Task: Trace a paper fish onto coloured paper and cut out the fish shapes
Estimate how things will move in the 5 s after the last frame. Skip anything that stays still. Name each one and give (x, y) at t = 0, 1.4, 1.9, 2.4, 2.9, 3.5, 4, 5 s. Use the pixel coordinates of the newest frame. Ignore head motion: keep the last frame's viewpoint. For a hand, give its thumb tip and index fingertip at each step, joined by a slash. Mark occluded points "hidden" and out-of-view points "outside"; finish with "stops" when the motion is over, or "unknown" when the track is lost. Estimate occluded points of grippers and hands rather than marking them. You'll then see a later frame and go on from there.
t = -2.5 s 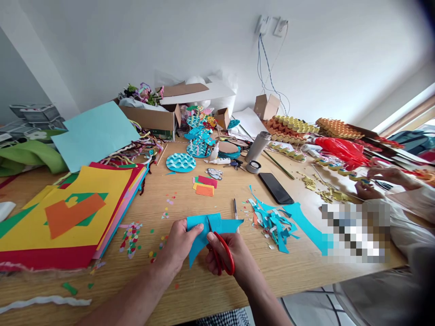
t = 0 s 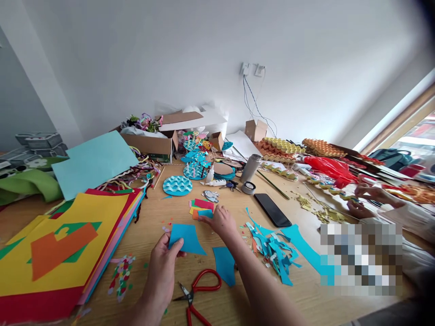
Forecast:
blue paper sheet: (186, 239) (189, 241) (193, 243) (203, 247) (203, 248) (287, 236) (294, 237) hidden
curved blue paper offcut: (224, 264) (224, 264) (224, 263) (215, 234) (215, 237) (291, 232) (296, 235) hidden
left hand: (186, 237)/(182, 234) (188, 238)/(186, 237) (194, 242)/(189, 238) (201, 245)/(200, 241) (201, 244)/(201, 243) (209, 251)/(202, 241) (209, 255)/(206, 253) (225, 296)/(226, 290)
right hand: (202, 216)/(214, 212) (207, 206)/(197, 204) (228, 268)/(222, 246) (217, 235)/(219, 246) (220, 239)/(222, 253) (294, 236)/(290, 231) (301, 241)/(304, 240) (229, 213)/(234, 217)

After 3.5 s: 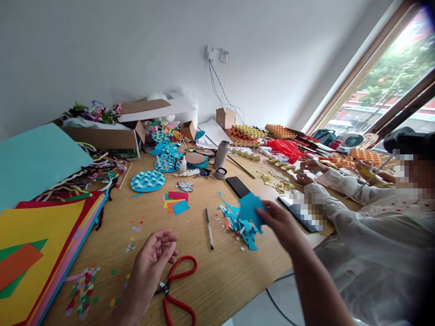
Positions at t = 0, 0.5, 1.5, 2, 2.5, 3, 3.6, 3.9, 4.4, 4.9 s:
left hand: (179, 241)/(173, 233) (179, 245)/(179, 243) (198, 278)/(199, 272) (210, 305)/(200, 302) (41, 313)/(67, 293) (74, 304)/(101, 278) (58, 290)/(88, 270) (75, 267)/(77, 271) (70, 269)/(77, 271) (105, 251)/(114, 253)
right hand: (255, 209)/(253, 206) (263, 212)/(265, 211) (203, 200)/(208, 203) (153, 242)/(145, 233) (158, 226)/(153, 224) (163, 227)/(158, 229) (162, 230)/(158, 232) (161, 231)/(157, 234) (161, 232)/(156, 235) (147, 241)/(143, 242)

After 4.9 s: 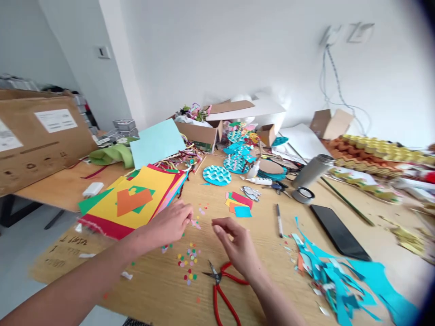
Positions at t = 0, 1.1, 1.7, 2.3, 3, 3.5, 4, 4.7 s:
red-handled scissors: (223, 283) (223, 283) (224, 286) (242, 272) stops
left hand: (185, 216)/(190, 221) (193, 240)/(196, 237) outside/(203, 296) (190, 298)/(207, 258) (220, 226)/(218, 207) (204, 228)/(208, 205) (195, 213)/(203, 195) (172, 236)/(188, 211)
right hand: (215, 227)/(211, 225) (319, 261)/(312, 262) (223, 301)/(226, 275) (245, 280)/(243, 267) (244, 281)/(246, 269) stops

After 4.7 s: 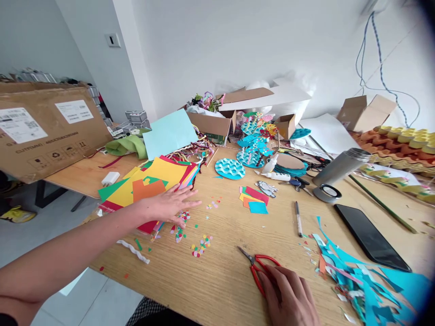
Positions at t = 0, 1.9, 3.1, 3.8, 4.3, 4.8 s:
cluster of colourful paper dots: (180, 228) (192, 210) (192, 205) stops
left hand: (185, 227)/(201, 203) (194, 241)/(193, 210) (164, 275)/(187, 241) (171, 265)/(182, 232) (190, 248)/(194, 219) (208, 269)/(219, 240)

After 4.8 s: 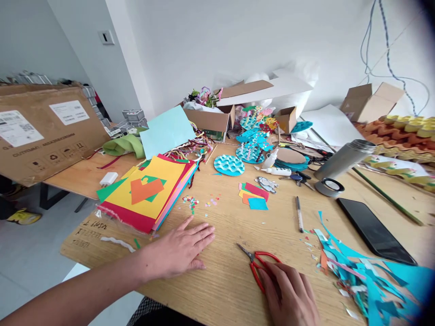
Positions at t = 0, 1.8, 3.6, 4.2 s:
red-handled scissors: (258, 264) hidden (275, 257) (275, 257)
left hand: (207, 267)/(218, 238) (225, 224)/(235, 211) unknown

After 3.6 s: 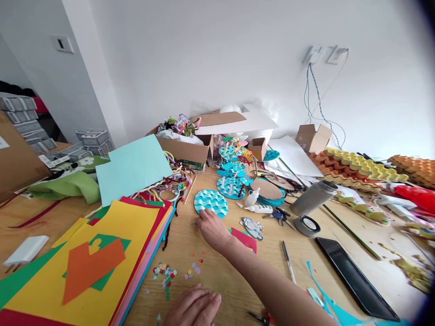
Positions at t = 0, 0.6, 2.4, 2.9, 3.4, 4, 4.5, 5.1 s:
white paper fish cutouts: (251, 227) (251, 227) (250, 227) (252, 225) (254, 223) (191, 214) (187, 221) (187, 221)
right hand: (200, 224)/(200, 225) (196, 222)/(194, 218) (249, 225)/(248, 220) unknown

